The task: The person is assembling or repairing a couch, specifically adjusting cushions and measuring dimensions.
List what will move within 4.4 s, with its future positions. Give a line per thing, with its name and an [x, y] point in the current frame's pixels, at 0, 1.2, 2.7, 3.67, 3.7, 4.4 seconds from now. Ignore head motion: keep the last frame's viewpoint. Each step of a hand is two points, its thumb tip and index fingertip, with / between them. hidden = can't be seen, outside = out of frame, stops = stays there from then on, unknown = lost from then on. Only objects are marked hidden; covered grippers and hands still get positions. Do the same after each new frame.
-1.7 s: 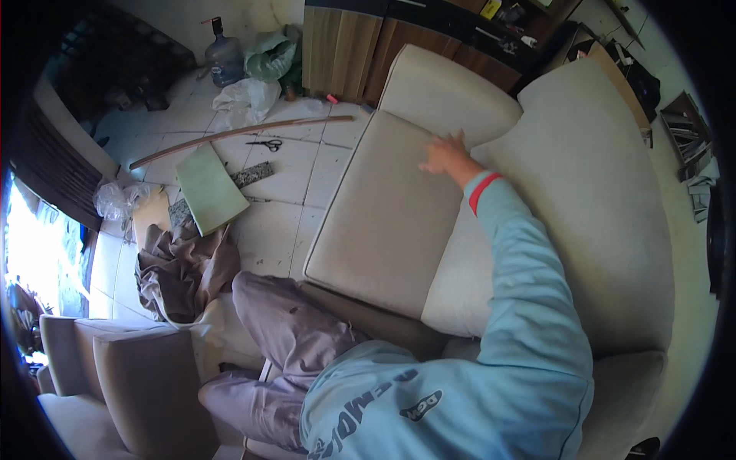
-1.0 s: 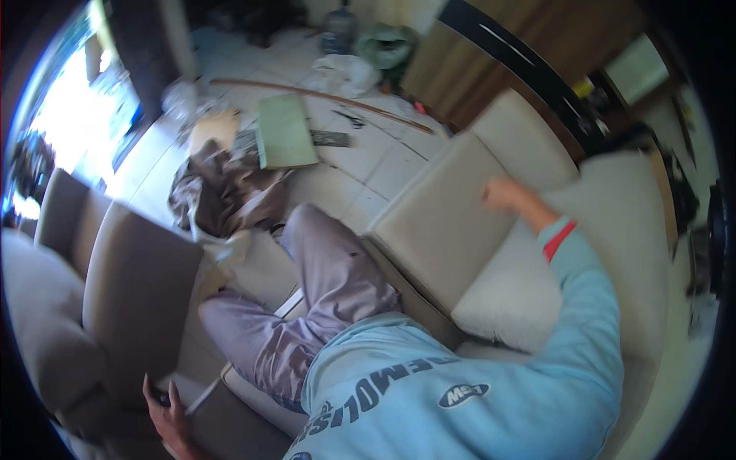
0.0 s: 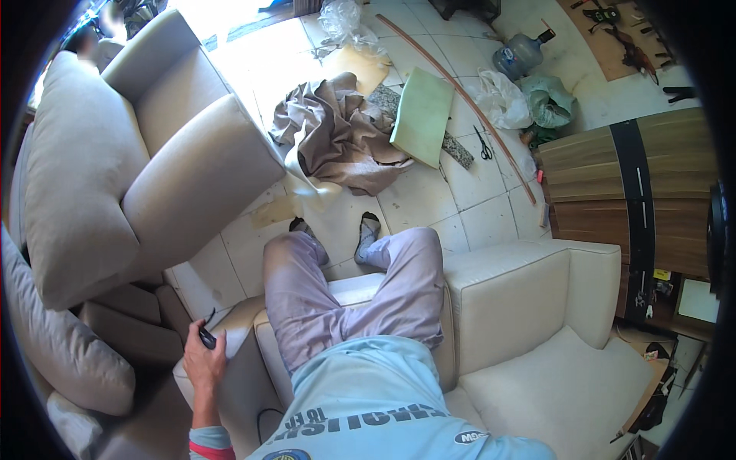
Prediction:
small black thread snips: [207, 336] [221, 266] [222, 145] [412, 363] [417, 365] hidden
left hand: [220, 335]/[201, 321] [242, 273]/[218, 246] [236, 133]/[225, 119] [423, 358]/[396, 355] [431, 362]/[406, 357] [450, 328]/[435, 319]
right hand: [446, 382]/[445, 379] [457, 239]/[463, 224] [399, 299]/[405, 297] [608, 255]/[607, 255] [606, 254]/[602, 255] [599, 209]/[597, 208]

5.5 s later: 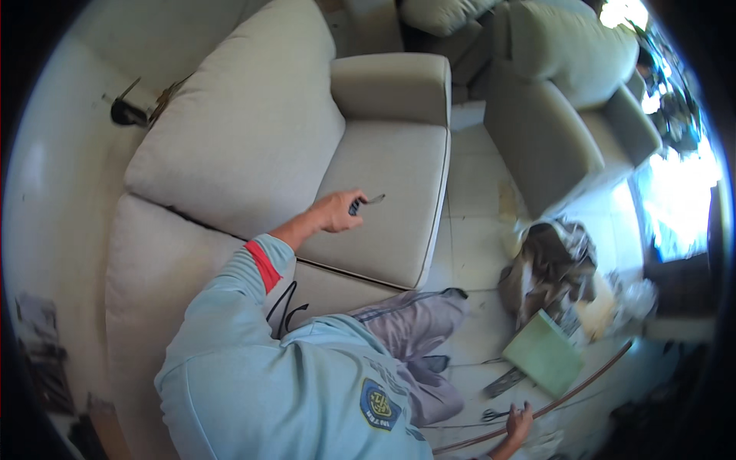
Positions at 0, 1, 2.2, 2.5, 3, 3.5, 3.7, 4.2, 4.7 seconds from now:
small black thread snips: [358, 206] [211, 234] [187, 290] [196, 257] [247, 420] [248, 415] [247, 398] [249, 410] [287, 259]
beige back cushion: [149, 287] [149, 287] [149, 287] [173, 343] [186, 334] [181, 349] [188, 337] [135, 334] [117, 276]
left hand: [357, 223]/[362, 206] [209, 214]/[183, 244] [185, 263]/[146, 311] [173, 251]/[148, 287] [222, 425]/[232, 441] [214, 421]/[235, 403] [211, 397]/[242, 392] [215, 412]/[243, 424] [283, 243]/[268, 258]
right hand: [512, 405]/[526, 401] [366, 65]/[366, 84] [260, 163]/[220, 144] [243, 159]/[209, 140] [265, 233]/[263, 224] [270, 211]/[275, 209] [282, 206]/[294, 207] [239, 221]/[252, 210] [361, 75]/[363, 88]

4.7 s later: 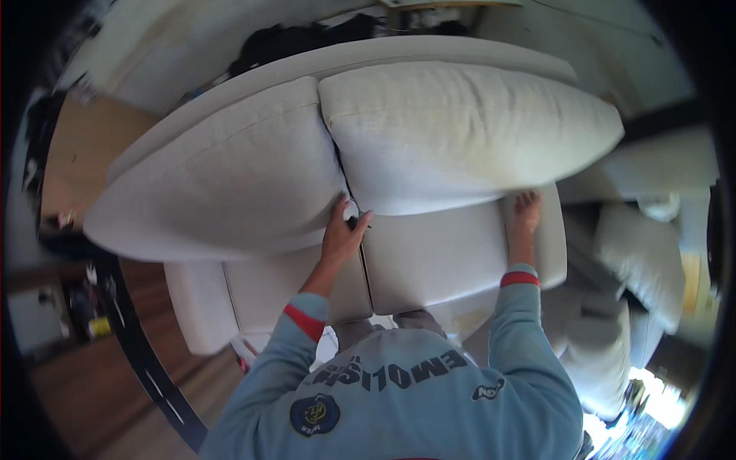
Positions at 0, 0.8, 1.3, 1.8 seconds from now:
small black thread snips: [353, 222] [351, 188] [358, 189] [343, 196]
beige back cushion: [460, 136] [469, 124] stops
left hand: [365, 215]/[343, 198] [356, 171]/[326, 160] [355, 163]/[329, 166] [336, 166]/[317, 166]
right hand: [540, 195]/[528, 190] [552, 161]/[533, 150] [550, 151]/[527, 140] [540, 158]/[522, 145]

